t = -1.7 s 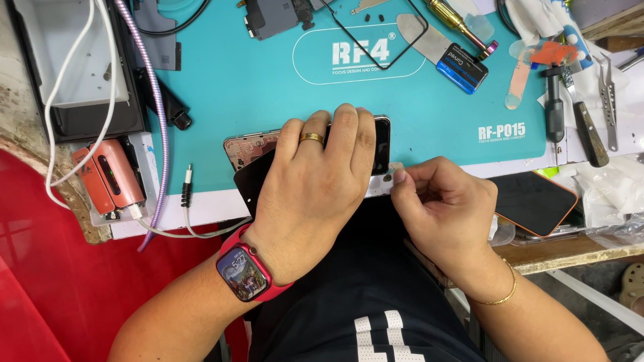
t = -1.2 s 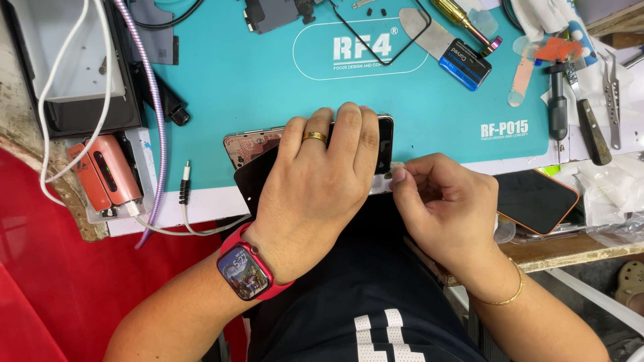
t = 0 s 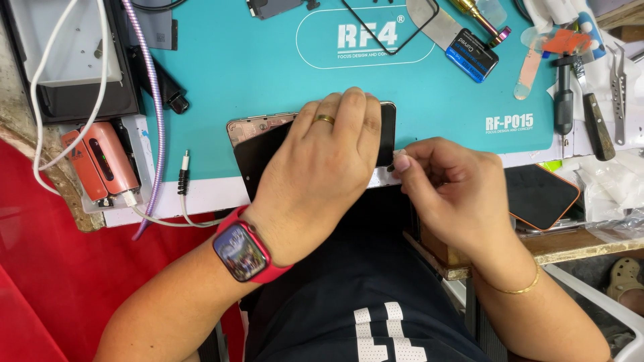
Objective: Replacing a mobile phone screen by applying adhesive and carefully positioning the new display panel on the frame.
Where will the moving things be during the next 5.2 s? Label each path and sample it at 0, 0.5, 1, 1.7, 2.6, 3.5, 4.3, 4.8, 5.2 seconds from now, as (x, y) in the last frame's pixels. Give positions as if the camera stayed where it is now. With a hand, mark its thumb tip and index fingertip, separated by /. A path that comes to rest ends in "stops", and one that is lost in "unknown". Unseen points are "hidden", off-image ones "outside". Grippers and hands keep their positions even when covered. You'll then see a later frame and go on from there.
black phone screen panel: (314, 151) (311, 134) (314, 131) (316, 129) (313, 129) (317, 140) stops
rose gold phone frame: (312, 142) (311, 132) (311, 135) (312, 133) (308, 121) (309, 125) stops
needle-tip squeeze bottle: hidden outside (617, 122) (490, 108) hidden hidden hidden hidden hidden
left hand: (352, 113)/(363, 102) (358, 171)/(360, 106) (351, 165)/(351, 110) (353, 159)/(352, 109) (355, 101)/(373, 68) (369, 104)/(381, 80) stops
right hand: (403, 158)/(400, 167) outside (593, 120)/(629, 83) (513, 95)/(473, 83) unknown

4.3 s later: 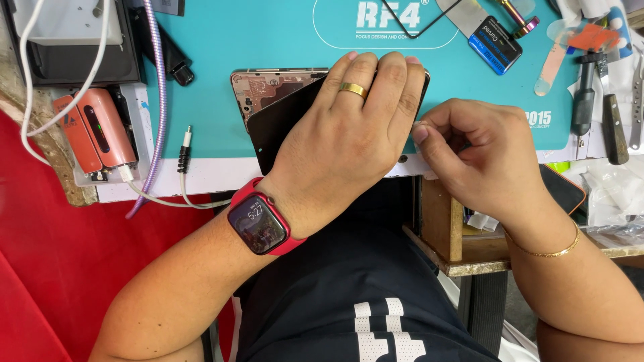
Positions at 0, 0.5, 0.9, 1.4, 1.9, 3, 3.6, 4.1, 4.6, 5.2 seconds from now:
black phone screen panel: (336, 122) (338, 122) (337, 120) (338, 120) (337, 119) (335, 118) (335, 118) (327, 98) (340, 85) (341, 81)
rose gold phone frame: (329, 105) (329, 105) (328, 106) (328, 106) (328, 106) (326, 106) (327, 106) (325, 94) (337, 91) (337, 89)
thin pinkish plastic pry strip: (422, 152) (421, 145) (419, 142) (421, 141) (422, 138) (422, 130) (422, 129) (451, 117) stops
needle-tip squeeze bottle: hidden hidden hidden hidden hidden hidden hidden outside outside (553, 53)
left hand: (396, 82)/(410, 61) (396, 82)/(410, 59) (398, 82)/(408, 60) (400, 80)/(409, 58) (398, 82)/(406, 59) (393, 78)/(404, 57) (392, 81)/(403, 57) (372, 91)/(405, 47) (380, 131)/(401, 59) (381, 126)/(397, 57)
right hand: (422, 130)/(425, 142) (422, 128)/(423, 139) (422, 126)/(424, 139) (420, 120)/(426, 137) (420, 117)/(427, 134) (423, 110)/(428, 127) (421, 106)/(428, 126) outside outside (583, 29)/(534, 15)

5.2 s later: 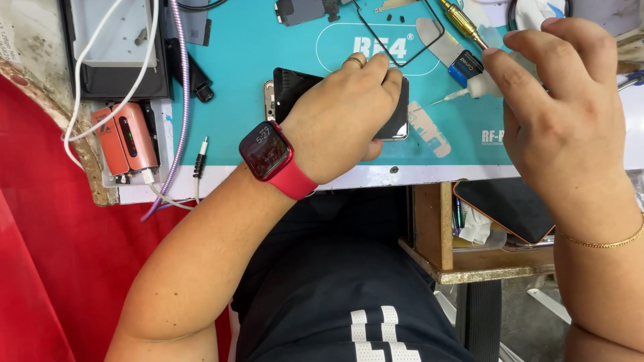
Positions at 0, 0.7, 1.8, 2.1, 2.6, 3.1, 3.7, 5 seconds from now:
black phone screen panel: (340, 104) (340, 105) (347, 126) stops
needle-tip squeeze bottle: (503, 80) (581, 80) outside hidden hidden hidden hidden hidden
left hand: (375, 142)/(387, 84) (375, 145)/(387, 92) (395, 95)/(406, 85) (399, 95)/(406, 85) (397, 94)/(404, 83) stops
right hand: (531, 64)/(493, 52) (552, 92)/(586, 48) (419, 128)/(425, 136) (417, 127)/(423, 139) (419, 123)/(423, 136) (420, 121)/(423, 132) (419, 119)/(424, 130) (422, 111)/(428, 125)

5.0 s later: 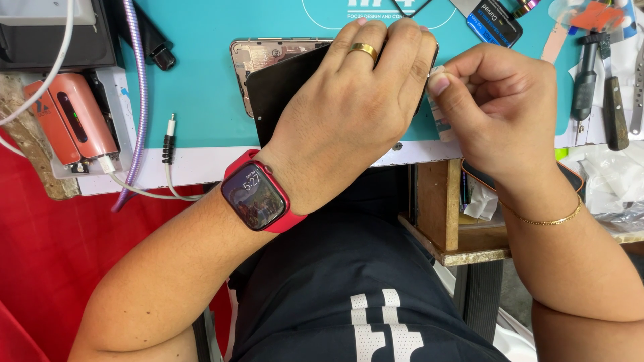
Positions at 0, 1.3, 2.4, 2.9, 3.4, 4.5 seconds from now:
thin pinkish plastic pry strip: (440, 105) (444, 94) (442, 88) (444, 87) (443, 88) (440, 98)
right hand: (434, 75)/(440, 93) (437, 60)/(445, 82) (438, 58)/(448, 85) (440, 58)/(450, 83) (446, 56)/(445, 79) (436, 73)/(442, 95)

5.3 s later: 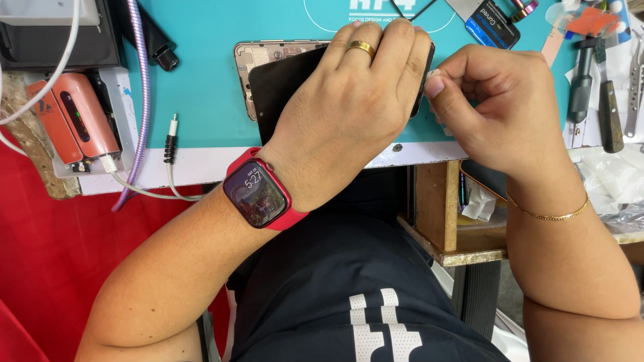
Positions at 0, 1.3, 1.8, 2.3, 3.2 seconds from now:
black phone screen panel: (341, 90) (336, 86) (323, 71) (335, 66) (335, 68)
thin pinkish plastic pry strip: (438, 104) (448, 114) stops
needle-tip squeeze bottle: hidden hidden hidden (635, 93) (556, 46)
left hand: (405, 49)/(406, 43) (384, 47)/(404, 28) (370, 119)/(392, 32) (373, 113)/(395, 33) (373, 117)/(391, 40)
right hand: (431, 80)/(437, 101) (495, 80)/(470, 90) unknown

